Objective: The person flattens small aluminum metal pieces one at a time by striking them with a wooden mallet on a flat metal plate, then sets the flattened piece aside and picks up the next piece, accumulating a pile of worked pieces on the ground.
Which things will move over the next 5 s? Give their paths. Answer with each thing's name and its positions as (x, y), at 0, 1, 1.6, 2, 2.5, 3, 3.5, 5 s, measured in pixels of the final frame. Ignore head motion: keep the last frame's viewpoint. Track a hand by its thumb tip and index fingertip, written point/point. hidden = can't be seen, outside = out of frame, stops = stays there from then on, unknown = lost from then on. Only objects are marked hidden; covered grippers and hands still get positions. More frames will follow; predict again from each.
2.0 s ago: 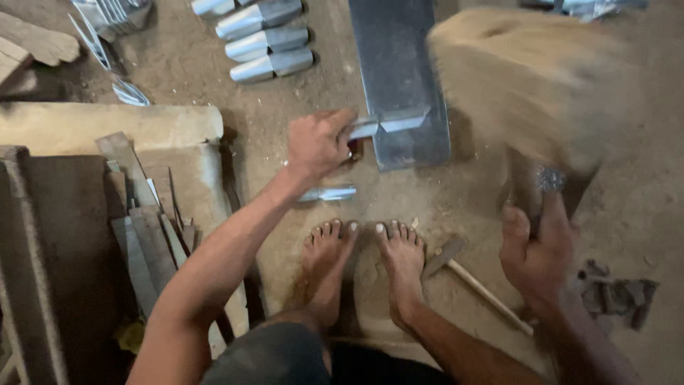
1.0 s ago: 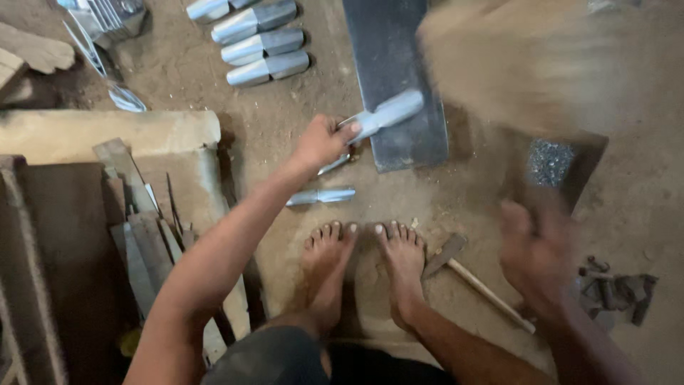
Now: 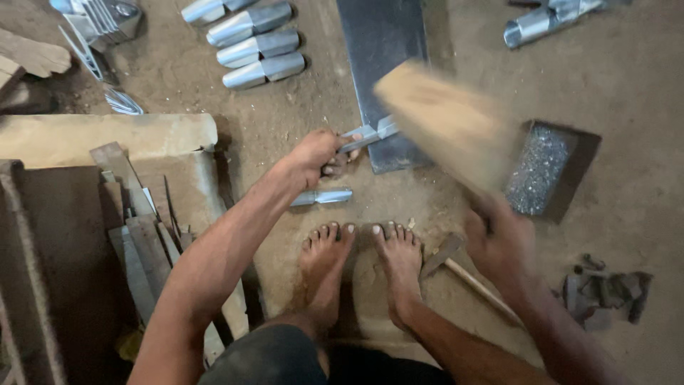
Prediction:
wooden mallet: (449, 128) (483, 114) (409, 85) (473, 77) (417, 95) (454, 91) (444, 93) hidden
folded aluminum piece: (377, 134) (371, 133) (371, 129) (369, 128) (369, 128) (368, 125) (364, 128) (372, 123)
left hand: (358, 135)/(352, 154) (353, 138)/(345, 150) (349, 130)/(343, 129) (345, 128)/(341, 126) (343, 128)/(337, 126) (346, 126)/(338, 126) (349, 123)/(351, 135) (348, 126)/(347, 113)
right hand: (475, 219)/(482, 207) (491, 224)/(507, 218) (471, 210)/(479, 195) (489, 202)/(497, 193) (481, 211)/(497, 208) (476, 208)/(491, 206) (476, 216)/(490, 205) unknown

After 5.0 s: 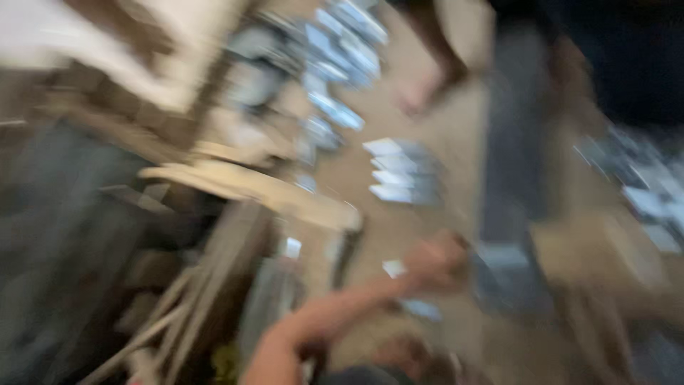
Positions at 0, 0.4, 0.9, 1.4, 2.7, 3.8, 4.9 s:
wooden mallet: hidden (548, 228) (555, 251) (545, 263) (584, 262) (546, 258) (608, 251)
folded aluminum piece: (483, 257) (487, 247) (488, 245) (487, 243) (491, 255) (483, 258) (491, 250)
left hand: (461, 252)/(463, 242) (456, 267)/(475, 247) (451, 259)/(472, 244) (451, 256)/(472, 244) (471, 264)/(468, 260) (464, 271)/(463, 257) (462, 263)/(474, 249)

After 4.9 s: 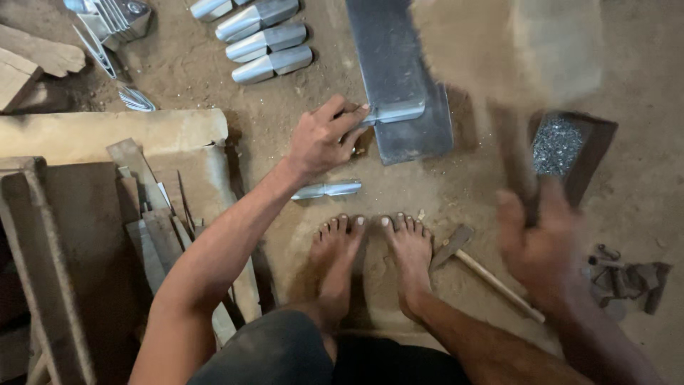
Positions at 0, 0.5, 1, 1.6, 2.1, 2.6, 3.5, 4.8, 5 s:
wooden mallet: (504, 59) (501, 58) (423, 75) (479, 103) (518, 93) (528, 101) (505, 91) (452, 82) (444, 90)
folded aluminum piece: (377, 115) (377, 115) (370, 116) (319, 152) stops
folded aluminum piece: (271, 65) (271, 65) (271, 65) (271, 65) (281, 64) (354, 81) (392, 104) (378, 107) (381, 106)
left hand: (361, 131)/(368, 111) (363, 132)/(367, 114) (358, 133)/(362, 111) (285, 104)/(276, 75) (288, 85)/(275, 58) (358, 103)/(341, 77) (381, 128)/(363, 96) (349, 116)/(353, 108) (353, 114)/(356, 108)
right hand: (496, 188)/(510, 183) (497, 195)/(512, 187) (477, 204)/(500, 210) (491, 231)/(479, 231) (505, 229)/(498, 244) (516, 230)/(513, 245) (500, 205)/(504, 212) (502, 189)/(507, 178) (486, 185)/(500, 186)

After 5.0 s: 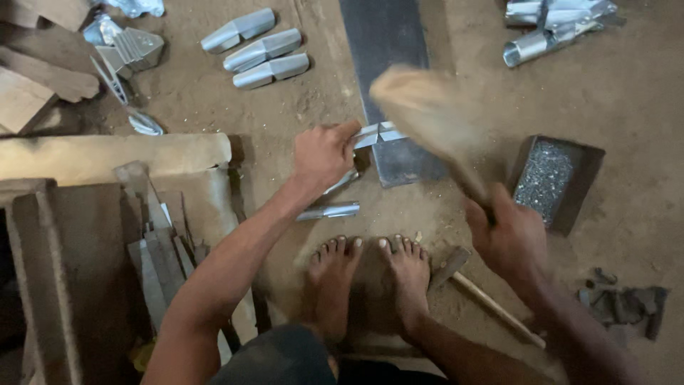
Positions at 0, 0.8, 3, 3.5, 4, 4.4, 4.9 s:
wooden mallet: (438, 118) (569, 134) hidden hidden hidden hidden hidden
folded aluminum piece: (378, 133) (379, 133) (441, 181) (417, 175) (415, 179) (414, 171) (413, 167)
left hand: (352, 139)/(355, 134) (363, 143)/(363, 155) (389, 190)/(394, 164) (367, 176)/(375, 153) (367, 179)/(364, 159) (367, 173)/(360, 157) (363, 167)/(350, 158)
right hand: (481, 209)/(495, 209) (506, 220)/(511, 207) (452, 112)/(469, 30) (447, 139)/(454, 48) (466, 131)/(510, 28) (466, 135)/(509, 40) (482, 133)/(522, 44)

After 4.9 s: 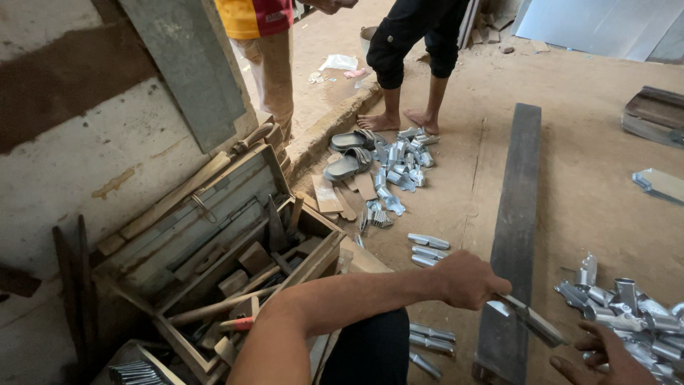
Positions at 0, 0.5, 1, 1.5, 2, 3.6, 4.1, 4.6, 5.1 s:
wooden mallet: hidden hidden hidden hidden hidden outside outside (566, 330) (545, 295)
folded aluminum piece: (522, 312) (524, 313) (524, 314) (525, 312) (525, 314) (474, 285) (476, 329) stops
left hand: (500, 301)/(493, 298) (502, 302)/(494, 298) (498, 298)/(493, 297) (499, 297)/(490, 298) (496, 299)/(494, 296) (466, 287)/(463, 298) (466, 323)/(465, 325) (465, 321)/(465, 321) (465, 317)/(466, 317)
right hand: (556, 359)/(588, 328) (567, 351)/(574, 337) (573, 347)/(576, 343) (577, 349)/(578, 346) (573, 344)/(576, 342) unknown

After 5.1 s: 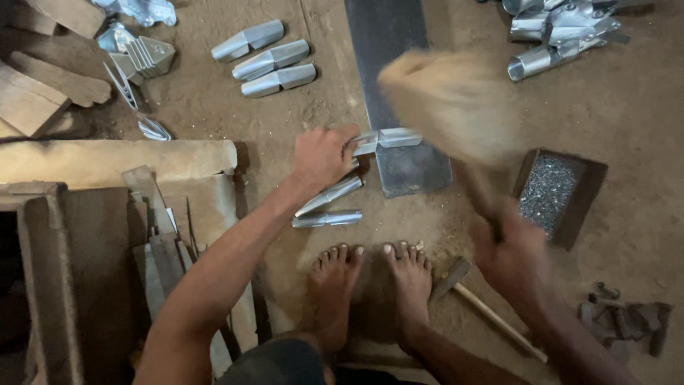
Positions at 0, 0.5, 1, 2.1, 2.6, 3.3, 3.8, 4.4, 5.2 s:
wooden mallet: (454, 112) (498, 98) (464, 107) (427, 119) (491, 95) (462, 87) (547, 61) (485, 101) (494, 110)
folded aluminum piece: (378, 140) (373, 138) (370, 137) (374, 148) (377, 149) (374, 144) (392, 150) (389, 151) (376, 143)
left hand: (355, 142)/(355, 139) (351, 141)/(350, 138) (345, 141)/(346, 137) (358, 152)/(351, 169) (358, 152)/(353, 157) (355, 148)/(350, 149) (374, 169)/(364, 181) (374, 168)/(374, 146) (352, 161)/(364, 143)
right hand: (480, 219)/(494, 212) (494, 213)/(500, 211) (474, 214)/(484, 209) (489, 217)/(495, 207) (509, 232)/(519, 224) (494, 215)/(506, 222) (525, 218)/(519, 223) (520, 235)/(513, 242) (498, 218)/(504, 210)

